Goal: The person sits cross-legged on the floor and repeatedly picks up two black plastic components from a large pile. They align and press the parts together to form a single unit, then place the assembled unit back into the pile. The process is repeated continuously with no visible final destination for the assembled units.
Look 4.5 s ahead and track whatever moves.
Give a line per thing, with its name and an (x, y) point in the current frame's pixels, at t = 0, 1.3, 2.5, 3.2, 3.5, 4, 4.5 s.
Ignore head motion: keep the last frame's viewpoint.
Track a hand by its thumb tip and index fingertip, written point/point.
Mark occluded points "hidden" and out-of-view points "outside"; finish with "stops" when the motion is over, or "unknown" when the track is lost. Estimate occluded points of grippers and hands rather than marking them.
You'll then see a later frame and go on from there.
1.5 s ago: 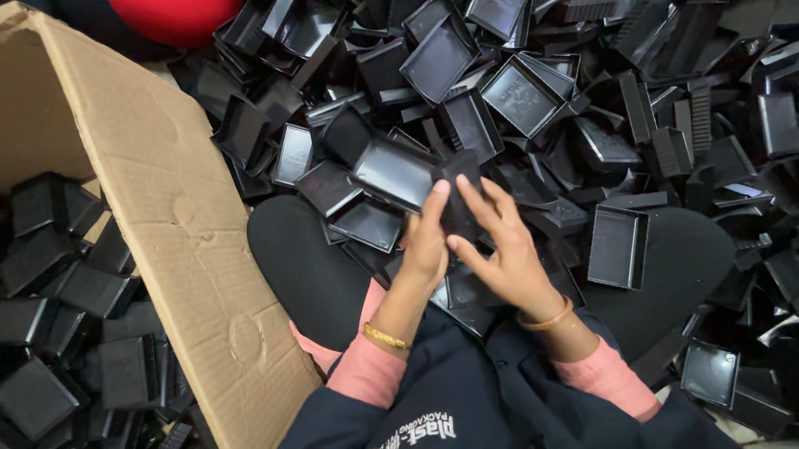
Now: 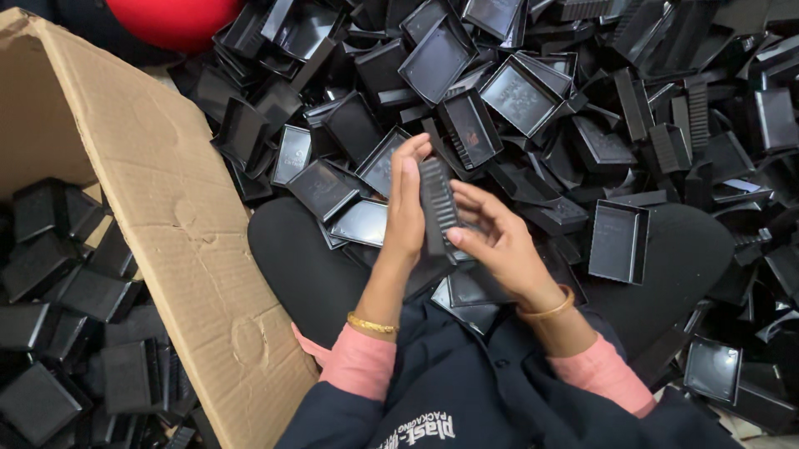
black plastic tray: (427, 212) (195, 241) hidden hidden hidden hidden hidden
black ribbed plastic cover: (442, 210) (189, 241) hidden hidden hidden hidden hidden
black plastic tray: hidden hidden (435, 203) (428, 227) hidden hidden hidden
black ribbed plastic cover: hidden hidden (480, 187) (440, 218) hidden hidden hidden
black plastic tray: (322, 190) (322, 190) (322, 190) (322, 190) (322, 190) (328, 177) (427, 187)
black ribbed plastic cover: hidden (417, 267) (417, 267) (417, 267) (417, 267) (415, 263) (470, 185)
left hand: (401, 165)/(422, 144) (180, 166)/(196, 168) (401, 170)/(437, 144) (413, 169)/(395, 198) (86, 228)/(117, 220) (355, 208)/(347, 163) (448, 195)/(436, 157)
right hand: (452, 238)/(454, 185) (541, 161)/(533, 135) (465, 238)/(492, 173) (451, 252)/(460, 228) (422, 245)/(425, 199) (405, 277)/(399, 224) (463, 232)/(485, 156)

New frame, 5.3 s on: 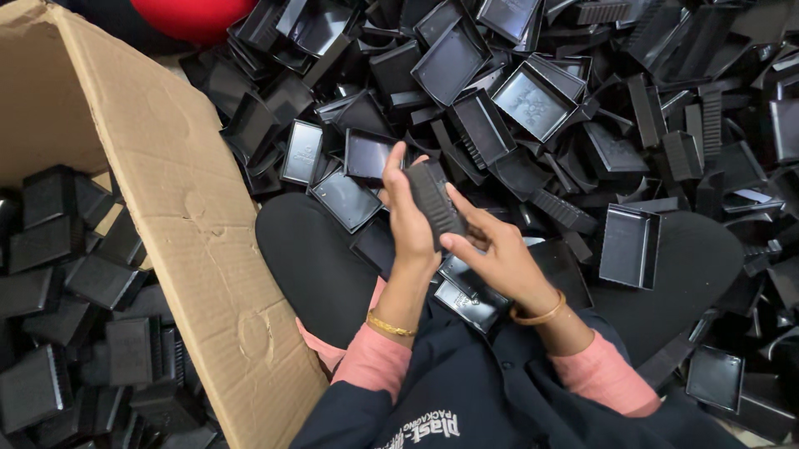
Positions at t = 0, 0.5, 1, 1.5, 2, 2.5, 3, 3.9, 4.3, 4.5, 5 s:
black plastic tray: (422, 206) (457, 226) (166, 261) hidden hidden hidden hidden hidden hidden hidden hidden
black ribbed plastic cover: (436, 203) (468, 214) (154, 264) (56, 369) (56, 369) (56, 369) (56, 369) (56, 369) hidden hidden hidden
black plastic tray: hidden hidden hidden (472, 159) (395, 187) (434, 198) (461, 204) (433, 212) hidden hidden hidden
black ribbed plastic cover: hidden hidden hidden (545, 87) (545, 87) (543, 87) (490, 203) (441, 200) hidden hidden hidden
black ribbed plastic cover: hidden hidden hidden hidden (454, 281) (435, 280) (435, 280) (435, 280) (435, 280) (451, 293) (437, 201)
left hand: (391, 175)/(404, 147) (437, 169)/(444, 178) (200, 186)/(246, 183) (406, 151)/(429, 147) (371, 167)/(385, 135) (385, 167)/(430, 148) (440, 176)/(467, 159) (383, 150)/(381, 170) (424, 257)/(433, 230) (449, 296)/(457, 267) (416, 197)/(415, 156)
right hand: (448, 242)/(454, 185) (492, 225)/(460, 213) (495, 161)/(487, 125) (482, 174)/(499, 154) (496, 243)/(482, 216) (523, 129)/(549, 76) (465, 240)/(509, 169) (471, 232)/(471, 191) (467, 250)/(447, 234) (493, 232)/(481, 222) (536, 167)/(539, 135)

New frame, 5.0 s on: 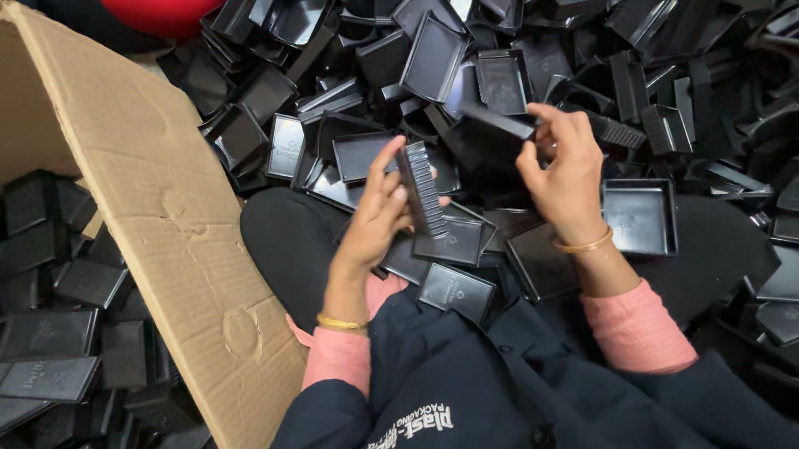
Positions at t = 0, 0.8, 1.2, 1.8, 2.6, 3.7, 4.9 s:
black ribbed plastic cover: (422, 190) (450, 205) (455, 216) hidden hidden hidden hidden
black plastic tray: (492, 140) (464, 201) (451, 227) hidden hidden hidden hidden
black plastic tray: hidden hidden hidden hidden (460, 189) (218, 251) hidden
black ribbed plastic cover: hidden (546, 185) (546, 185) (536, 189) (483, 188) (211, 251) hidden
left hand: (402, 187)/(400, 145) (415, 166)/(452, 153) (427, 172)/(403, 196) (397, 177)/(391, 140) (444, 151)/(468, 123) (220, 180)/(264, 201) (429, 156)/(456, 149)
right hand: (523, 150)/(525, 117) (461, 248)/(470, 197) (472, 247)/(482, 217) (558, 213)/(559, 177) (485, 228)/(504, 173) (512, 182)/(511, 138) (469, 238)/(497, 178)

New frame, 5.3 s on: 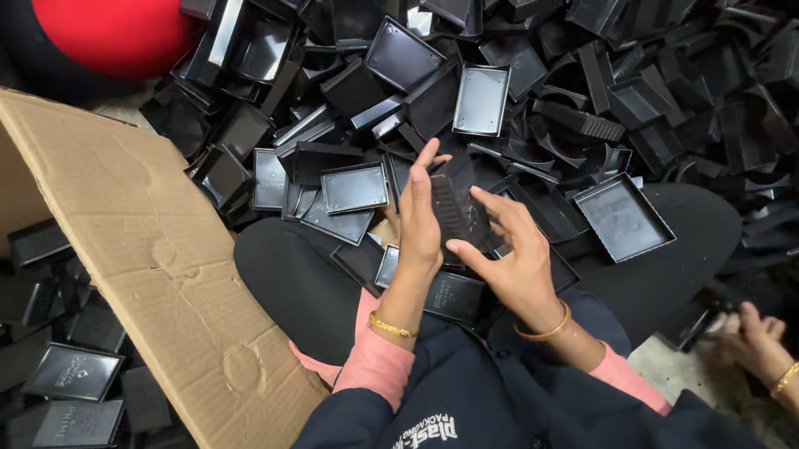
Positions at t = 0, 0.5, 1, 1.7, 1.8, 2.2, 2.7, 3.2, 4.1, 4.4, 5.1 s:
black plastic tray: (439, 218) (454, 232) (194, 285) hidden hidden hidden hidden hidden hidden hidden hidden
black ribbed plastic cover: (459, 212) (462, 219) (188, 284) hidden hidden hidden hidden hidden hidden hidden hidden
black plastic tray: hidden hidden (472, 184) (501, 188) (509, 194) (458, 205) (469, 207) (483, 223) hidden hidden hidden
black ribbed plastic cover: hidden hidden hidden (615, 149) (603, 159) (472, 201) (485, 199) (492, 217) hidden hidden hidden
black plastic tray: (481, 100) (481, 100) (481, 100) (481, 100) (481, 100) (481, 100) (481, 100) (481, 100) (481, 100) (477, 97) (438, 207)
left hand: (410, 169)/(436, 143) (450, 192)/(430, 195) (225, 221)/(251, 224) (485, 210)/(486, 168) (480, 203)/(472, 146) (439, 175)/(457, 154) (447, 175)/(465, 147) (473, 188)/(469, 176) (218, 209)/(248, 206) (529, 108)/(516, 105) (411, 167)/(458, 152)
right hand: (454, 246)/(475, 194) (484, 234)/(464, 223) (532, 206)/(535, 160) (632, 192)/(651, 172) (607, 205)/(632, 181) (473, 247)/(491, 226) (487, 226)/(503, 176) (512, 229)/(487, 214) (548, 151)/(542, 135) (558, 149)/(558, 127) (532, 209)/(537, 158)

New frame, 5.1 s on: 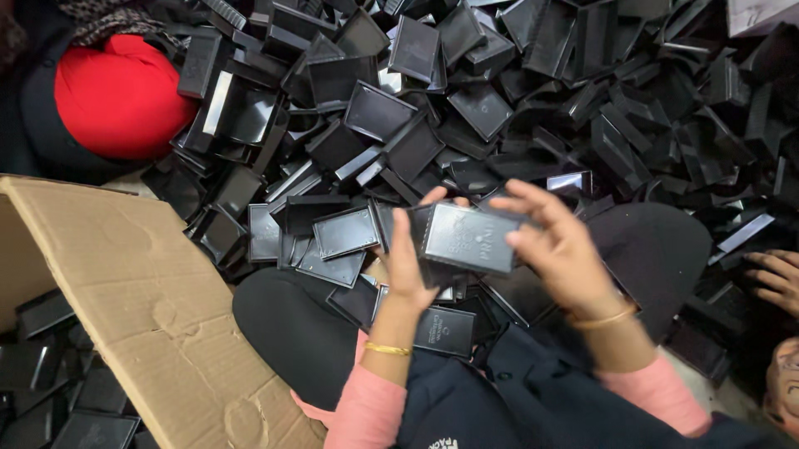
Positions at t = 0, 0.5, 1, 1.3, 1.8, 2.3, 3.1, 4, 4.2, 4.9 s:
black plastic tray: (424, 243) (439, 239) (462, 258) (467, 258) hidden hidden hidden hidden hidden hidden
black plastic tray: hidden hidden hidden hidden hidden (479, 206) (494, 235) hidden hidden hidden
black ribbed plastic cover: hidden hidden hidden hidden (610, 136) (648, 240) (507, 233) hidden hidden hidden
left hand: (396, 207)/(439, 190) (411, 209)/(436, 182) (442, 220)/(439, 221) (433, 219)/(423, 227) (355, 234)/(361, 198) (459, 211)/(455, 168) (479, 209)/(503, 180) (95, 321)/(109, 308) (461, 227)/(467, 196) (317, 211)/(307, 199)
right hand: (513, 238)/(512, 190) (475, 276)/(479, 227) (499, 257)/(480, 249) (476, 271)/(484, 248) (592, 162)/(611, 122) (661, 287)/(669, 227) (502, 278)/(520, 215) (598, 178)/(594, 156) (578, 186)/(563, 163) (476, 198)/(461, 174)

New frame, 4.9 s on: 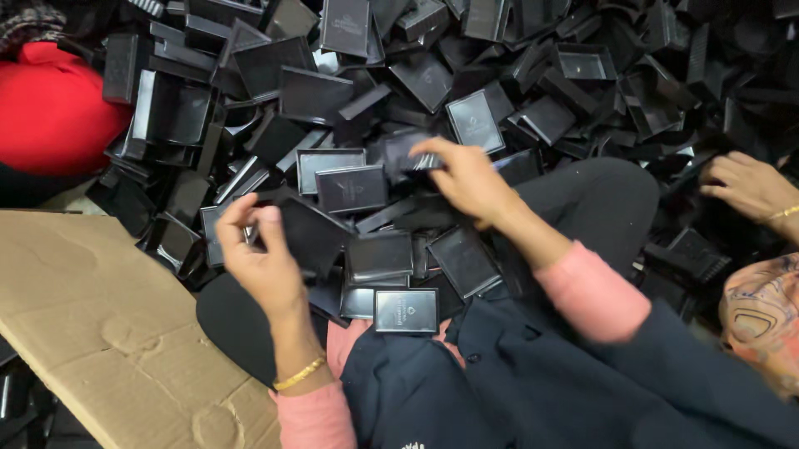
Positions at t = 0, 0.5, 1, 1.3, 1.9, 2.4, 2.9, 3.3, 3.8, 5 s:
black plastic tray: (306, 233) (413, 215) (420, 224) (445, 239) hidden hidden hidden hidden hidden hidden
black ribbed plastic cover: (409, 153) (444, 225) (437, 218) (453, 227) hidden hidden hidden hidden hidden hidden
black plastic tray: hidden (420, 155) (420, 155) (420, 155) (420, 155) (419, 158) (376, 206) (400, 214) (411, 219) (146, 357)
black ribbed plastic cover: hidden hidden hidden hidden hidden (551, 79) (460, 150) (428, 205) (426, 214) (138, 362)
left hand: (269, 206)/(257, 195) (388, 187)/(412, 167) (383, 184)/(426, 166) (430, 199)/(419, 196) outside/(27, 319) (436, 174)/(444, 150) (355, 193)/(346, 160) (373, 186)/(398, 163) (386, 192)/(408, 161) (144, 273)/(203, 284)
right hand: (436, 174)/(418, 152) (450, 261)/(447, 195) (446, 258)/(449, 201) (478, 229)/(450, 215) (516, 74)/(522, 67) (505, 109)/(520, 72) (490, 175)/(492, 137) (432, 250)/(441, 195) (442, 257)/(440, 200) (522, 170)/(523, 134)

